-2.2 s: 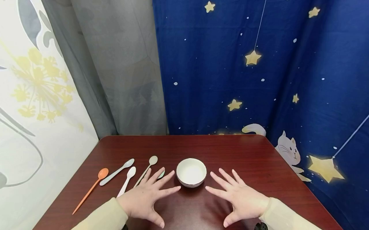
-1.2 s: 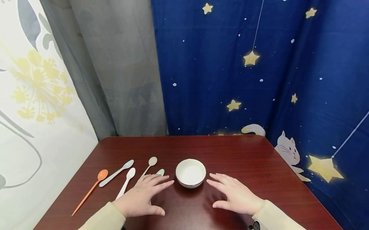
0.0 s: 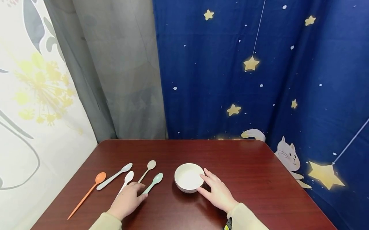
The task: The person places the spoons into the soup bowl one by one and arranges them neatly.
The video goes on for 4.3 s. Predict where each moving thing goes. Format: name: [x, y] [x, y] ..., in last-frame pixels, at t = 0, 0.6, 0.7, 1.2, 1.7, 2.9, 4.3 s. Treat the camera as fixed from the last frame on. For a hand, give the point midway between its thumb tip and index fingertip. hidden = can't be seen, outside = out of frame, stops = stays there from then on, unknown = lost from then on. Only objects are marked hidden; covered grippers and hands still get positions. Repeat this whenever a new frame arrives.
left hand: [143, 192] [140, 194] [140, 195] [139, 200] [139, 200] [141, 194] [141, 183]

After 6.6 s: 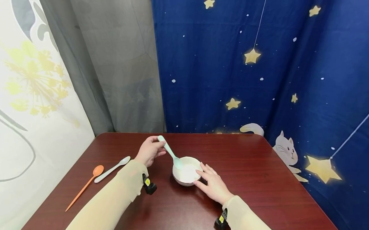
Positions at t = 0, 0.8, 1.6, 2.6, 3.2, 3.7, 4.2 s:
mint green plastic spoon: [171, 152] [181, 157] [186, 161] stops
left hand: [160, 141] [176, 144] [183, 148] [183, 151] [177, 148] [166, 150] [151, 156]

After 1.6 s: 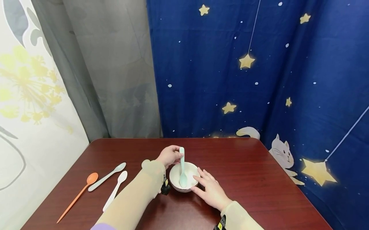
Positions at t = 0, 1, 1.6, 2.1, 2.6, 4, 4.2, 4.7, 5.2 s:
beige long-handled spoon: [140, 176] [140, 176] [140, 176] [140, 176] [140, 176] [140, 176] [140, 176] [140, 176] [136, 184]
left hand: [180, 153] [180, 156] [174, 153] [162, 155] [147, 162] [124, 178] [124, 177] [127, 175] [130, 179]

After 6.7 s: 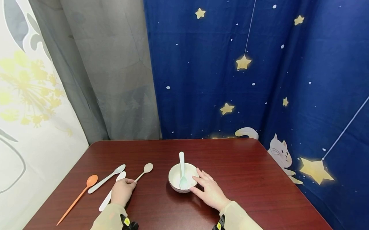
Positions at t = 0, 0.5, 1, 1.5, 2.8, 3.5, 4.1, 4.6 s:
beige long-handled spoon: [137, 179] [138, 179] [138, 179] [138, 179] [137, 171] [141, 180] [143, 179] [140, 173]
left hand: [131, 184] [133, 183] [130, 183] [131, 183] [124, 173] [126, 173] [129, 172] [126, 168]

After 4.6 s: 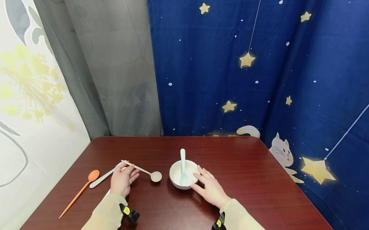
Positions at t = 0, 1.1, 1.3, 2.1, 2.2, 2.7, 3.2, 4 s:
beige long-handled spoon: [141, 169] [150, 156] [153, 155] [163, 157] [164, 157] [171, 160] [175, 162] [180, 164]
left hand: [128, 163] [136, 148] [140, 148] [152, 148] [153, 148] [161, 150] [167, 151] [174, 152]

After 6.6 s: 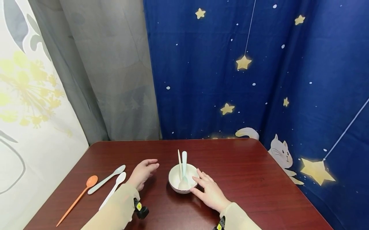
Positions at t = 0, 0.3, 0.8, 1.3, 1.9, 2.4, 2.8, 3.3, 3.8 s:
left hand: [154, 163] [149, 167] [139, 172] [129, 176] [117, 182] [109, 187] [107, 191] [109, 188] [112, 190]

